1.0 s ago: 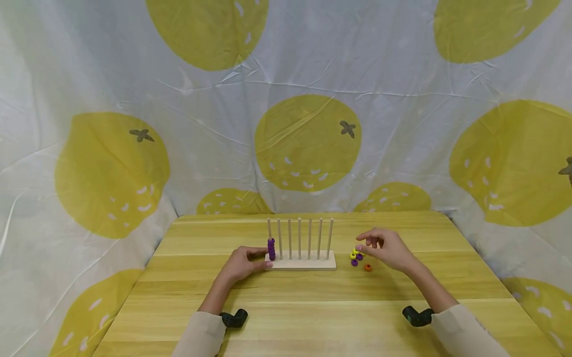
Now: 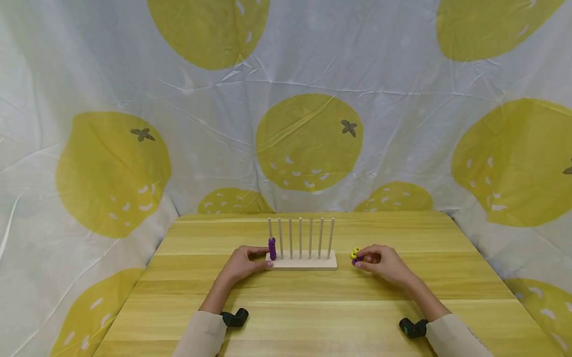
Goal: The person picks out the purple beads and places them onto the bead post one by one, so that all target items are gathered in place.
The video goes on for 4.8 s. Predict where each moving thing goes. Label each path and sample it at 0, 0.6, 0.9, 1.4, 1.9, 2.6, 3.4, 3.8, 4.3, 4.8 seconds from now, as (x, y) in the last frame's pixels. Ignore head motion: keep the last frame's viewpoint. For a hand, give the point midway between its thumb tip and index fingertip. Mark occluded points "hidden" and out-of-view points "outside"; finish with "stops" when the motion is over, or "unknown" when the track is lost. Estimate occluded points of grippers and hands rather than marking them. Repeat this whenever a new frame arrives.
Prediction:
purple bead: (355, 262) (355, 262) (355, 262) (356, 261) (361, 252) (357, 226) (343, 211) (330, 207) (316, 207) (305, 207)
right hand: (352, 263) (351, 265) (349, 266) (350, 264) (357, 257) (352, 230) (338, 215) (325, 210) (310, 210) (299, 211)

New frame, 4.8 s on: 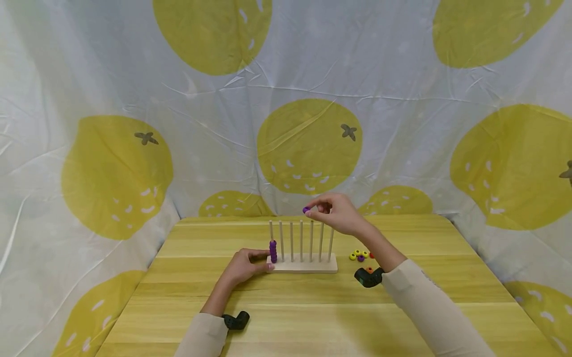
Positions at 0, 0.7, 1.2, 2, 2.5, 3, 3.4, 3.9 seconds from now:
purple bead: (306, 210) (290, 210) (278, 213) (271, 219) (272, 239) stops
right hand: (300, 214) (285, 214) (272, 217) (264, 222) (265, 223) (267, 222) (276, 220) (296, 217)

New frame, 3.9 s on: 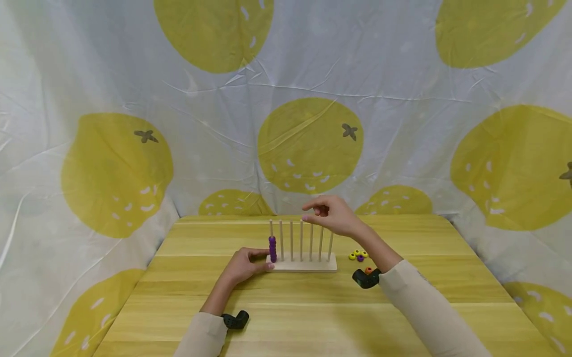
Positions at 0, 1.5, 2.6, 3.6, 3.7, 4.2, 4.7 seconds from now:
purple bead: (361, 259) (361, 259) (361, 259) (363, 253) (362, 250) (359, 234) (352, 220)
right hand: (297, 216) (353, 243) (356, 261) (357, 256) (357, 253) (353, 237) (346, 224)

